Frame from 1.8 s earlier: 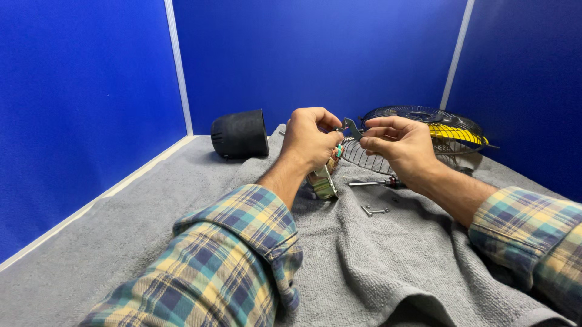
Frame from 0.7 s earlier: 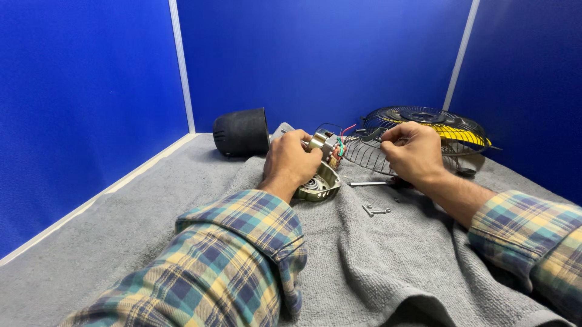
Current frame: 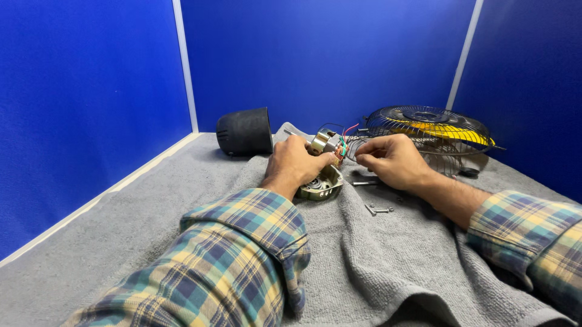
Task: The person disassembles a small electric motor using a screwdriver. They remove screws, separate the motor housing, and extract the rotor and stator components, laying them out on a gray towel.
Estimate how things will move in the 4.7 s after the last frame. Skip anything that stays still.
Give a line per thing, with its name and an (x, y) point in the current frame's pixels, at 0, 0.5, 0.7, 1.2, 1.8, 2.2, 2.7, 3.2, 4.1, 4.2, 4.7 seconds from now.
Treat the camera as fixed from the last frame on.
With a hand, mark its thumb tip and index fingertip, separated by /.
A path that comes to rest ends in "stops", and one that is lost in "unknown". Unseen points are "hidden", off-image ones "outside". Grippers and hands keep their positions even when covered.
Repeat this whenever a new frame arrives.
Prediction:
metal motor end cap with bearing: (320, 185) (319, 185) (323, 186) (347, 157) (345, 144) (341, 138) (343, 138) (342, 140) (276, 177) (274, 179) (270, 178)
left hand: (333, 158)/(312, 155) (323, 161)/(306, 156) (323, 173)/(309, 165) (337, 138)/(330, 140) (336, 141)/(333, 127) (335, 140)/(337, 127) (346, 138)/(323, 120) (345, 137)/(330, 127) (289, 151)/(271, 138) (287, 169)/(273, 157) (288, 145)/(269, 138)
right hand: (361, 158)/(358, 155) (356, 167)/(353, 166) (355, 167)/(352, 166) (358, 149)/(350, 141) (368, 135)/(356, 131) (365, 136)/(356, 128) (368, 135)/(360, 126) (368, 134)/(359, 128) (362, 145)/(357, 156) (361, 146)/(356, 156) (360, 152)/(356, 160)

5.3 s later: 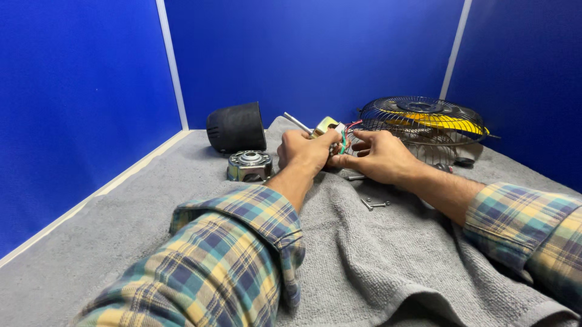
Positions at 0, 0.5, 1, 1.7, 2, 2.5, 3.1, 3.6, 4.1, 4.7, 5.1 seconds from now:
brass-tinted motor front housing: (325, 131) (343, 132) (339, 128) (320, 123) (309, 120) (280, 119) (281, 120) (291, 122) (309, 128) (315, 124) (310, 122)
silver rotor with shaft: (311, 131) (336, 134) (327, 131) (311, 124) (320, 124) (293, 119) (295, 120) (303, 124) (319, 132) (326, 127) (337, 127)
copper-wound stator with wires: (337, 140) (365, 142) (359, 147) (354, 141) (353, 142) (347, 140) (338, 147) (345, 153) stops
left hand: (336, 137)/(322, 145) (361, 154)/(329, 114) (355, 150)/(340, 127) (332, 132)/(319, 114) (319, 120)/(304, 111) (284, 98)/(289, 118) (287, 99)/(289, 121) (297, 103)/(296, 124) (314, 109)/(311, 130) (317, 102)/(311, 115) (310, 98)/(305, 117)
right hand: (339, 161)/(355, 132) (347, 166)/(356, 131) (345, 166)/(350, 130) (345, 163)/(350, 135) (343, 163)/(349, 133) (340, 161)/(347, 128) (347, 169)/(343, 131) (359, 121)/(362, 118) (332, 142)/(330, 134) (339, 136)/(340, 133) (352, 123)/(357, 138)

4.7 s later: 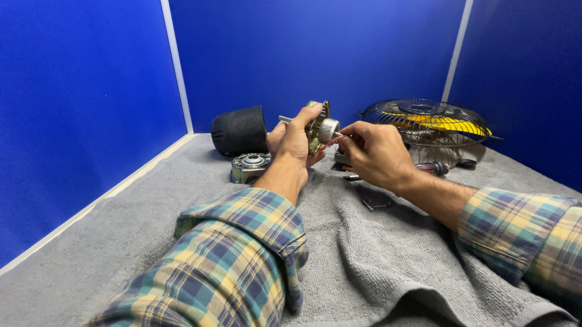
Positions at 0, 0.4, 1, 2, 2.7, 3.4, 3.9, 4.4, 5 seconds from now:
brass-tinted motor front housing: (316, 126) (311, 125) (262, 111) (274, 159) stops
silver rotor with shaft: (327, 130) (338, 130) (367, 123) (357, 136) (310, 162) hidden hidden hidden hidden
copper-wound stator with wires: (344, 158) (344, 158) (344, 158) (344, 158) (344, 158) (364, 114) (358, 124) (347, 123) (335, 120)
left hand: (318, 104)/(313, 118) (311, 101)/(306, 120) (264, 95)/(269, 116) (329, 139)/(326, 142) (292, 147)/(293, 143) (367, 135)/(335, 87) (379, 147)/(351, 99) (367, 137)/(349, 113) (335, 109)/(338, 128)
right hand: (340, 138)/(341, 135) (352, 125)/(358, 141) (381, 111)/(378, 136) (374, 121)/(365, 139) (342, 171)/(358, 116) (392, 88)/(361, 110) (392, 94)/(362, 122) (387, 100)/(358, 127) (373, 108)/(358, 120)

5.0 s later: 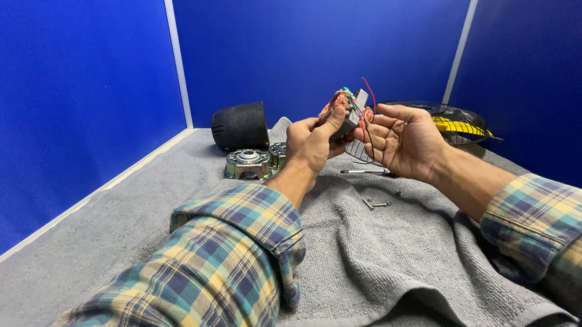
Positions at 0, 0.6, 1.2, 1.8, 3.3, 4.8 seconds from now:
copper-wound stator with wires: (346, 114) (326, 115) (329, 120) (349, 149) (347, 148) (341, 149)
left hand: (342, 105)/(344, 125) (327, 108)/(323, 122) (344, 120)/(322, 125) (343, 160)/(323, 149) (324, 136)/(323, 126) (298, 125)/(297, 122)
right hand: (380, 105)/(365, 117) (373, 103)/(394, 69) (387, 103)/(386, 102) (408, 111)/(403, 102) (428, 106)/(425, 102) (382, 162)/(378, 160)

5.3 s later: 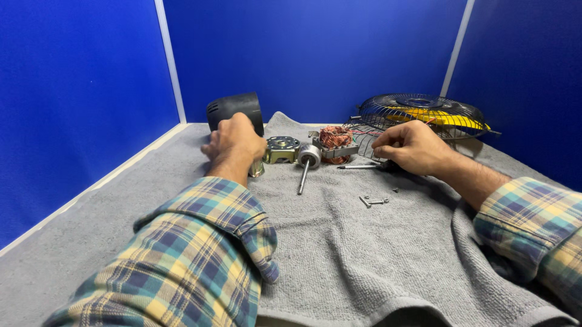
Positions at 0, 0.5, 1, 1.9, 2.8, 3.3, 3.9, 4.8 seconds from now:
metal motor end cap with bearing: (247, 165) (224, 156) (224, 156) hidden (252, 129) (258, 140) (250, 143) (250, 143)
brass-tinted motor front housing: (282, 149) (289, 148) (283, 140) (253, 150) (243, 155) stops
left hand: (266, 144)/(256, 128) (299, 161)/(286, 141) (288, 153)/(278, 135) (253, 158)/(243, 137) (268, 131)/(250, 116) (273, 156)/(253, 121) (320, 138)/(300, 125) (252, 126)/(240, 102)

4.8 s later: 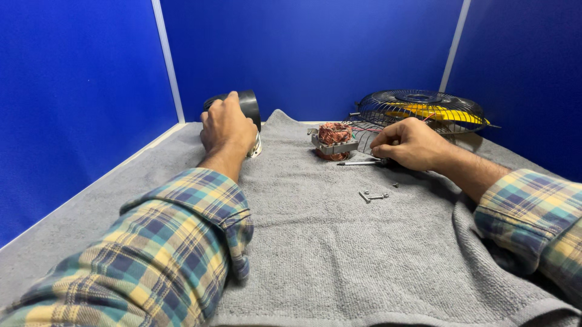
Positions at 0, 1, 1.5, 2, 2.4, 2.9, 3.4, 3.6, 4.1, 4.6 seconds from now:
copper-wound stator with wires: (335, 141) (340, 139) (287, 110) (284, 109) (295, 126) (277, 133) stops
black plastic motor cover: (236, 108) (236, 108) (236, 108) (236, 108) (236, 108) (236, 108) (260, 109) (260, 105) (360, 99) (366, 107)
left hand: (250, 124)/(238, 101) (346, 162)/(328, 120) (305, 126)/(278, 103) (302, 121)/(265, 95) (306, 141)/(278, 115) (255, 100)/(231, 82) (271, 110)/(235, 93) (266, 102)/(231, 80) (331, 96)/(323, 83) (325, 113)/(321, 101)
right hand: (377, 153)/(372, 150) (379, 152)/(374, 150) (378, 136)/(376, 128) (383, 153)/(378, 149) (382, 153)/(378, 151) (379, 155)/(375, 152) (377, 155)/(374, 154) (377, 157)/(373, 155) (394, 100)/(373, 93) (383, 131)/(377, 132)

